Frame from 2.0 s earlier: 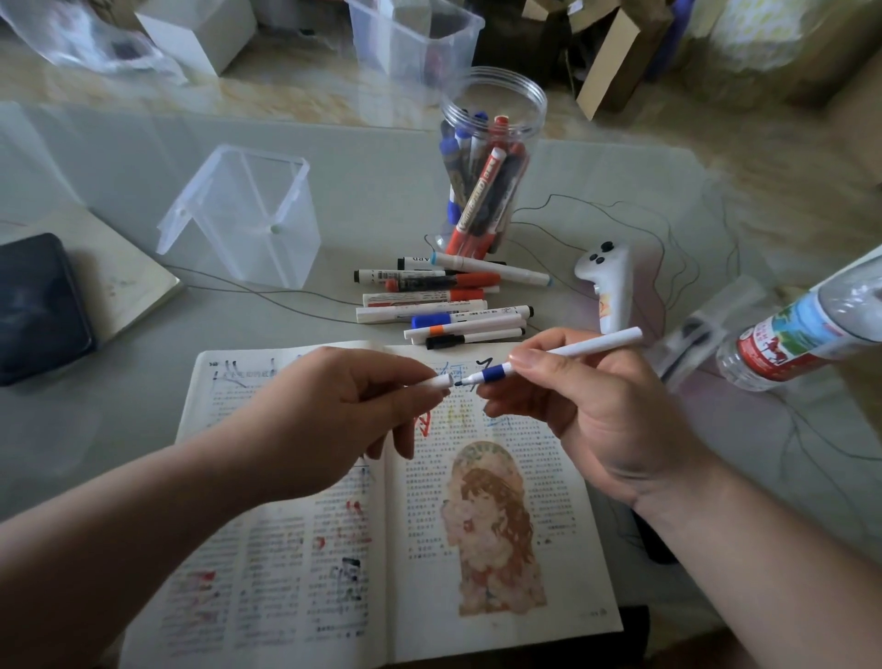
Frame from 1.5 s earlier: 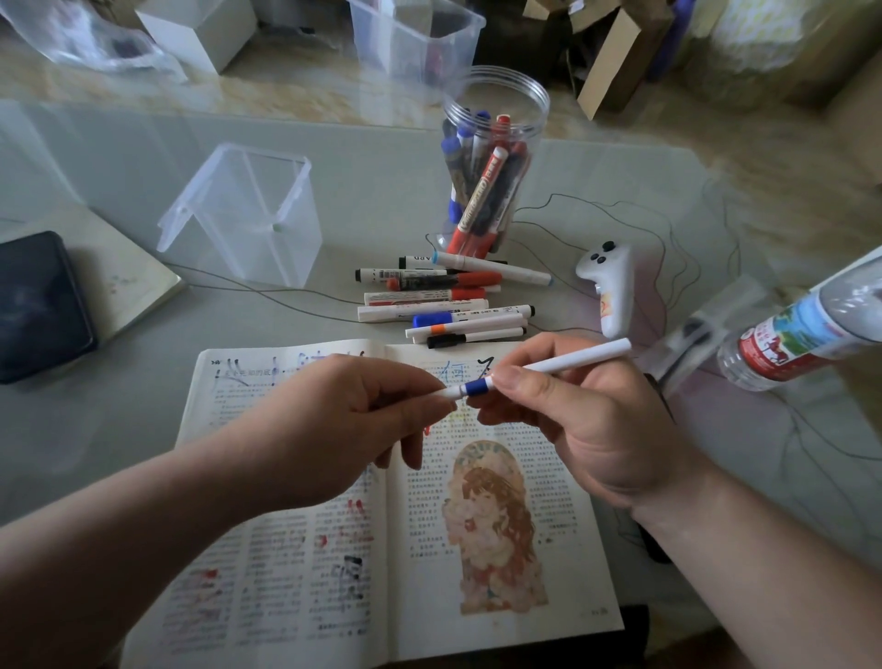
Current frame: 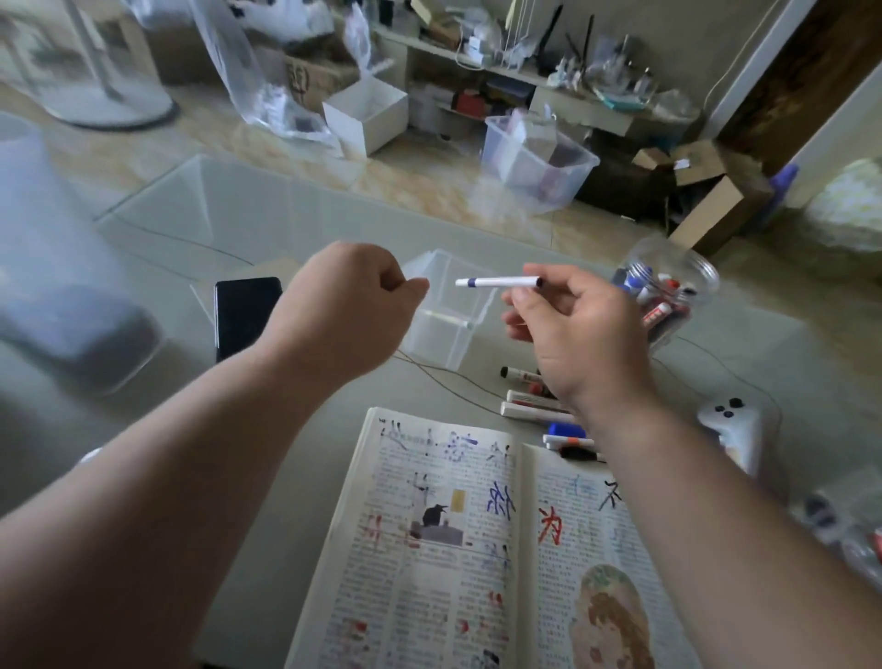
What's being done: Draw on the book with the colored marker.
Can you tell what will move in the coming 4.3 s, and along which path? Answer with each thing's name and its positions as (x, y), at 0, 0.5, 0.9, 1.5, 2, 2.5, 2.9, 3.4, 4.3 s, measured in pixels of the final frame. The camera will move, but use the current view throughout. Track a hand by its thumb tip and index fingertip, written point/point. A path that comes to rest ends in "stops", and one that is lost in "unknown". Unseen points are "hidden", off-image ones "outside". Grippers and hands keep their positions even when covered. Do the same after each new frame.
white marker with dark blue band: (499, 281) (452, 311) stops
white marker with orange band: hidden (590, 443) (593, 445) (596, 434) (660, 509) (740, 579) (734, 605) (752, 603) (750, 551)
left hand: (418, 273)/(387, 310) (484, 384)/(470, 395) (505, 470)/(495, 454) (509, 491)/(498, 470) (603, 494)/(591, 521) (690, 617)/(666, 668) (679, 633)/outside (682, 629)/outside outside
right hand: (520, 288)/(521, 265) (618, 451)/(612, 435) (615, 457)/(611, 427) (622, 443)/(611, 439) (647, 507)/(644, 512) (795, 576)/(776, 573) (682, 596)/(686, 632) (724, 586)/(721, 627) (710, 547)/(709, 551)

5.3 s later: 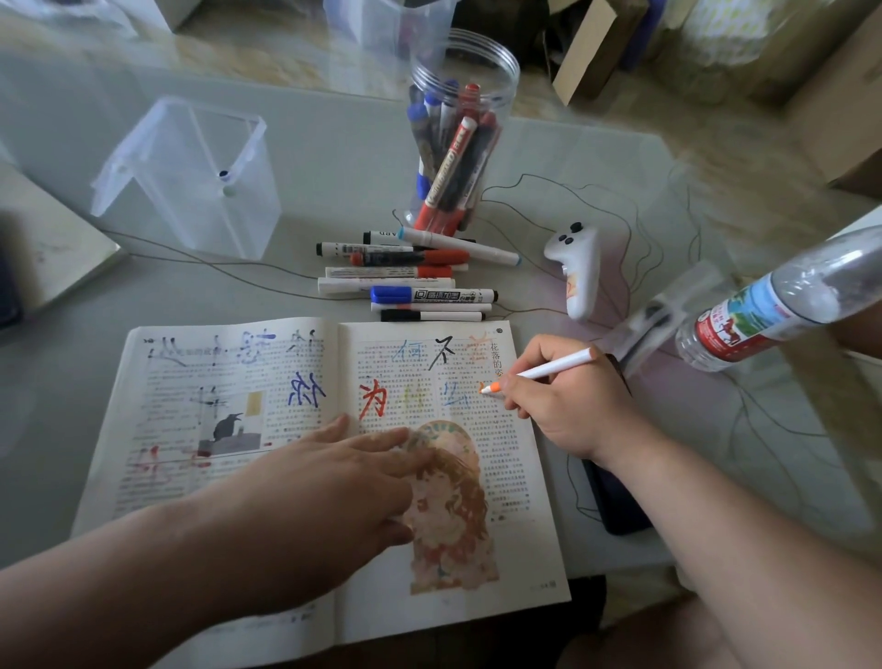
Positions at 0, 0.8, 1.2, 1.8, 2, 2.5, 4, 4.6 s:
white marker with orange band: (540, 371) (544, 363) (546, 362) (548, 365) (546, 369) (552, 361) (538, 375) (529, 333)
left hand: (423, 529)/(404, 518) (426, 525)/(407, 518) (427, 525)/(408, 518) (433, 523)/(410, 516) (434, 525)/(409, 521) (433, 525)/(407, 521) (432, 523)/(406, 519) (416, 411)/(381, 423)
right hand: (500, 375)/(515, 388) (503, 376)/(528, 384) (508, 369)/(524, 380) (505, 381)/(529, 389) (503, 386)/(528, 392) (511, 378)/(533, 384) (502, 395)/(519, 402) (471, 348)/(480, 351)

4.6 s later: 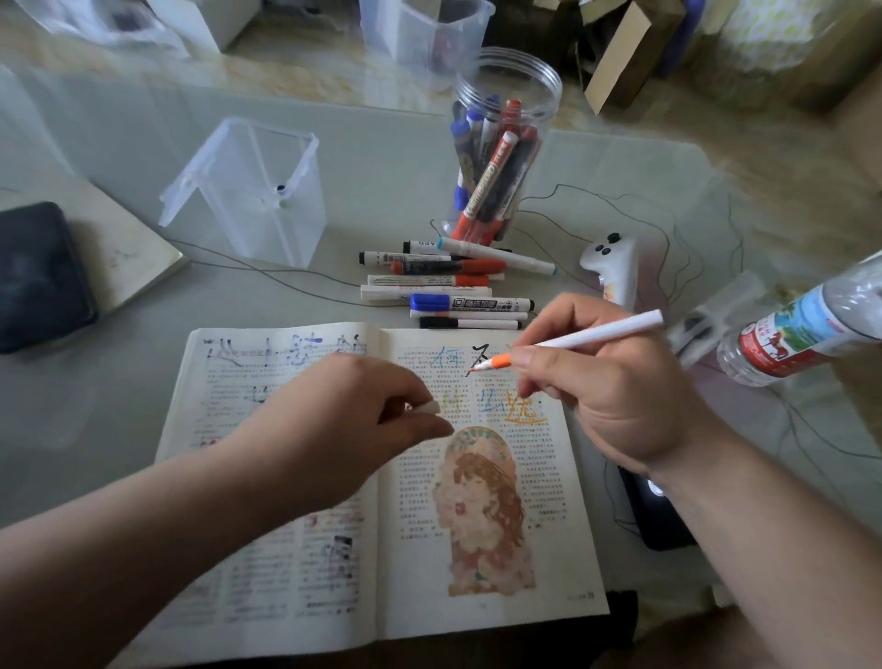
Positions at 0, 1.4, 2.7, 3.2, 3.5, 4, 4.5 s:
white marker with orange band: (568, 342) (515, 351) (252, 181) stops
thin white marker with black ends: (469, 323) (469, 323) (458, 320) (466, 324) (463, 336) (490, 321) (665, 253)
black marker cap: (438, 323) (438, 323) (438, 323) (437, 320) (418, 326) (420, 362) (336, 359)
left hand: (458, 416)/(423, 425) (449, 390)/(388, 434) (230, 241)/(181, 272) (338, 402)/(339, 375) (388, 376)/(400, 300) (431, 375)/(420, 382) (340, 371)/(327, 380)
right hand: (512, 356)/(522, 359) (459, 363)/(466, 379) (499, 325)/(491, 326) (501, 330)/(492, 329) (495, 339)/(507, 353) (433, 328)/(430, 345) (607, 244)/(594, 267)

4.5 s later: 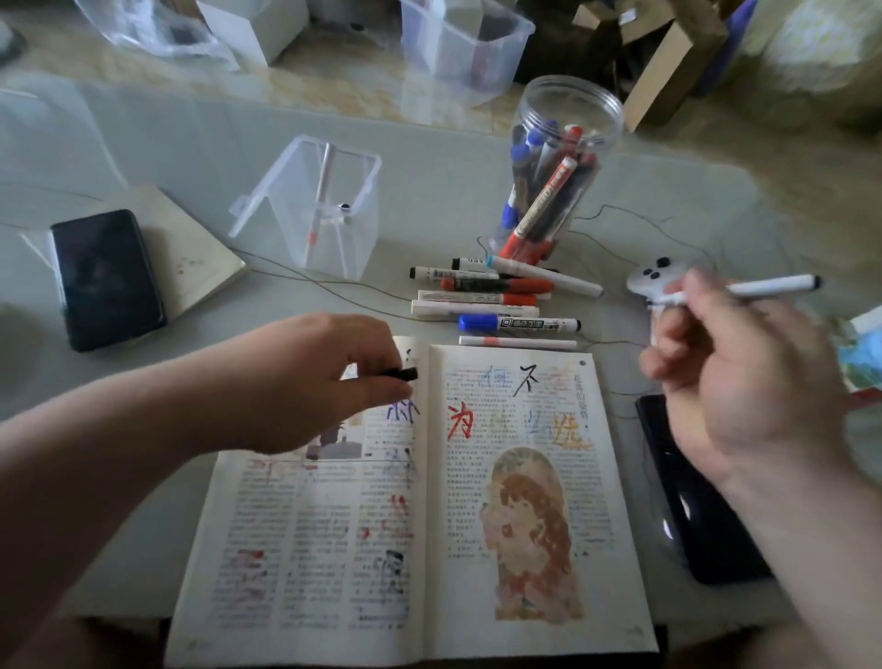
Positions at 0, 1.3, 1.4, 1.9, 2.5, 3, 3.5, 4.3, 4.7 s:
thin white marker with black ends: (744, 290) (493, 440) (495, 439) (498, 441) (498, 445) (496, 455) (499, 446) (486, 448) (482, 456)
black marker cap: (400, 374) (404, 474) stops
left hand: (415, 388)/(397, 395) (420, 487)/(388, 492) stops
right hand: (681, 276)/(669, 299) (467, 443)/(472, 447) (472, 441)/(478, 446) (468, 443)/(475, 448) (469, 450)/(479, 455) (467, 462)/(474, 465) (472, 451)/(477, 455) (455, 447)/(461, 450) (454, 455)/(453, 457)

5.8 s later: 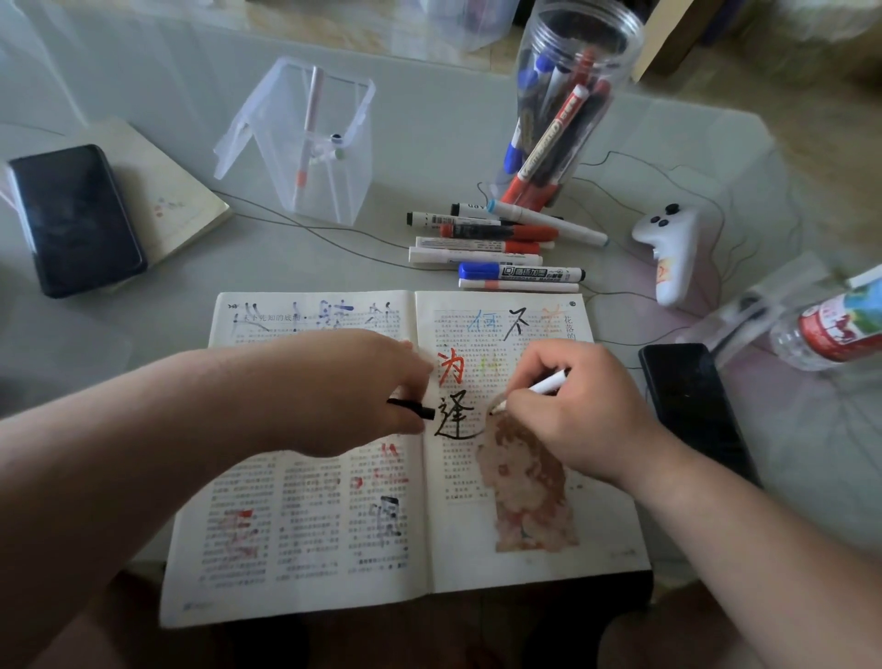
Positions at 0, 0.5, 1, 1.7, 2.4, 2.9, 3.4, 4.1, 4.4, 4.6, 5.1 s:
thin white marker with black ends: (532, 390) (545, 365) (536, 372) (531, 362) (350, 57) hidden hidden hidden hidden hidden hidden
white marker with pink band: (518, 286) (518, 286) (518, 286) (518, 286) (518, 286) (518, 286) (500, 289) (596, 354) (575, 380) (567, 429) (601, 347)
black marker cap: (415, 408) (444, 379) (454, 387) (449, 372) (297, 61) hidden hidden hidden hidden hidden hidden
left hand: (431, 423)/(402, 420) (464, 389)/(461, 386) (479, 397)/(475, 395) (475, 377)/(451, 387) (212, 46)/(204, 129) (240, 29)/(247, 128) (346, 128)/(314, 205) (457, 322)/(451, 338) (514, 348)/(518, 338) (531, 415)/(560, 360) (543, 379)/(532, 383)
right hand: (509, 396)/(516, 404) (518, 371)/(520, 373) (517, 377)/(516, 381) (503, 358)/(503, 366) (389, 50)/(393, 49) (473, 194)/(470, 186) (528, 276)/(524, 288) (581, 334)/(578, 354) (573, 336)/(536, 377) (526, 405)/(515, 446) (583, 326)/(548, 355)

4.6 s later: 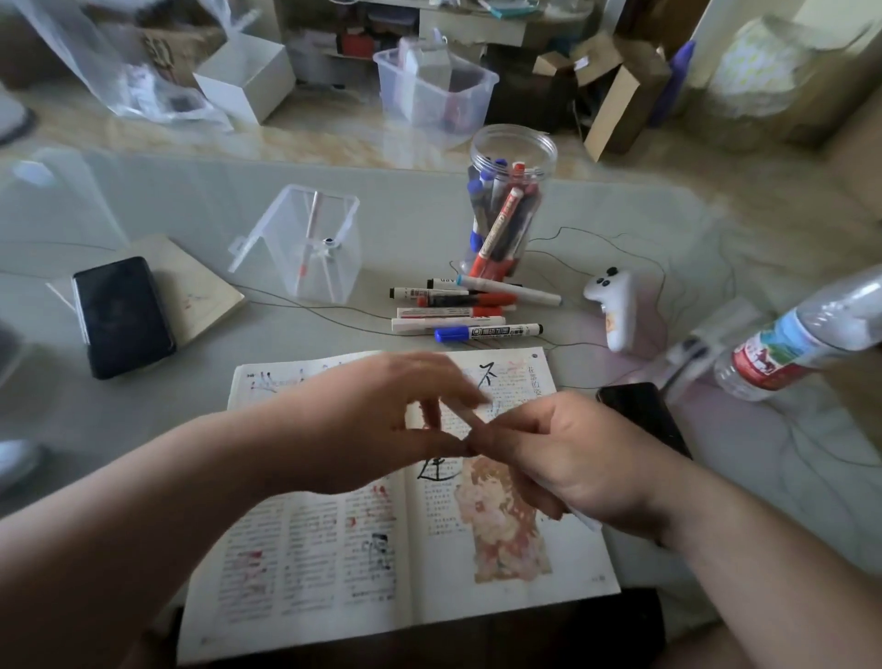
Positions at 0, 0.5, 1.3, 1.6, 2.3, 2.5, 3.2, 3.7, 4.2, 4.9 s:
white marker with pink band: (517, 459) (540, 389) (531, 430) (520, 427) (522, 436) (522, 435) (562, 386) (551, 376) (542, 387) (518, 389)
left hand: (474, 444)/(498, 400) (486, 415)/(475, 419) (434, 447)/(417, 455) (429, 465)/(410, 476) (427, 463)/(409, 476) (429, 464)/(410, 477) (440, 427)/(425, 436) (457, 413)/(456, 405) (472, 417)/(469, 418) (469, 425)/(451, 450)
right hand: (464, 433)/(469, 473) (505, 372)/(487, 396) (492, 434)/(501, 438) (488, 429)/(499, 437) (487, 439)/(504, 450) (488, 438)/(504, 450) (525, 389)/(533, 399) (521, 372)/(518, 381) (506, 387)/(505, 392) (475, 397)/(475, 413)

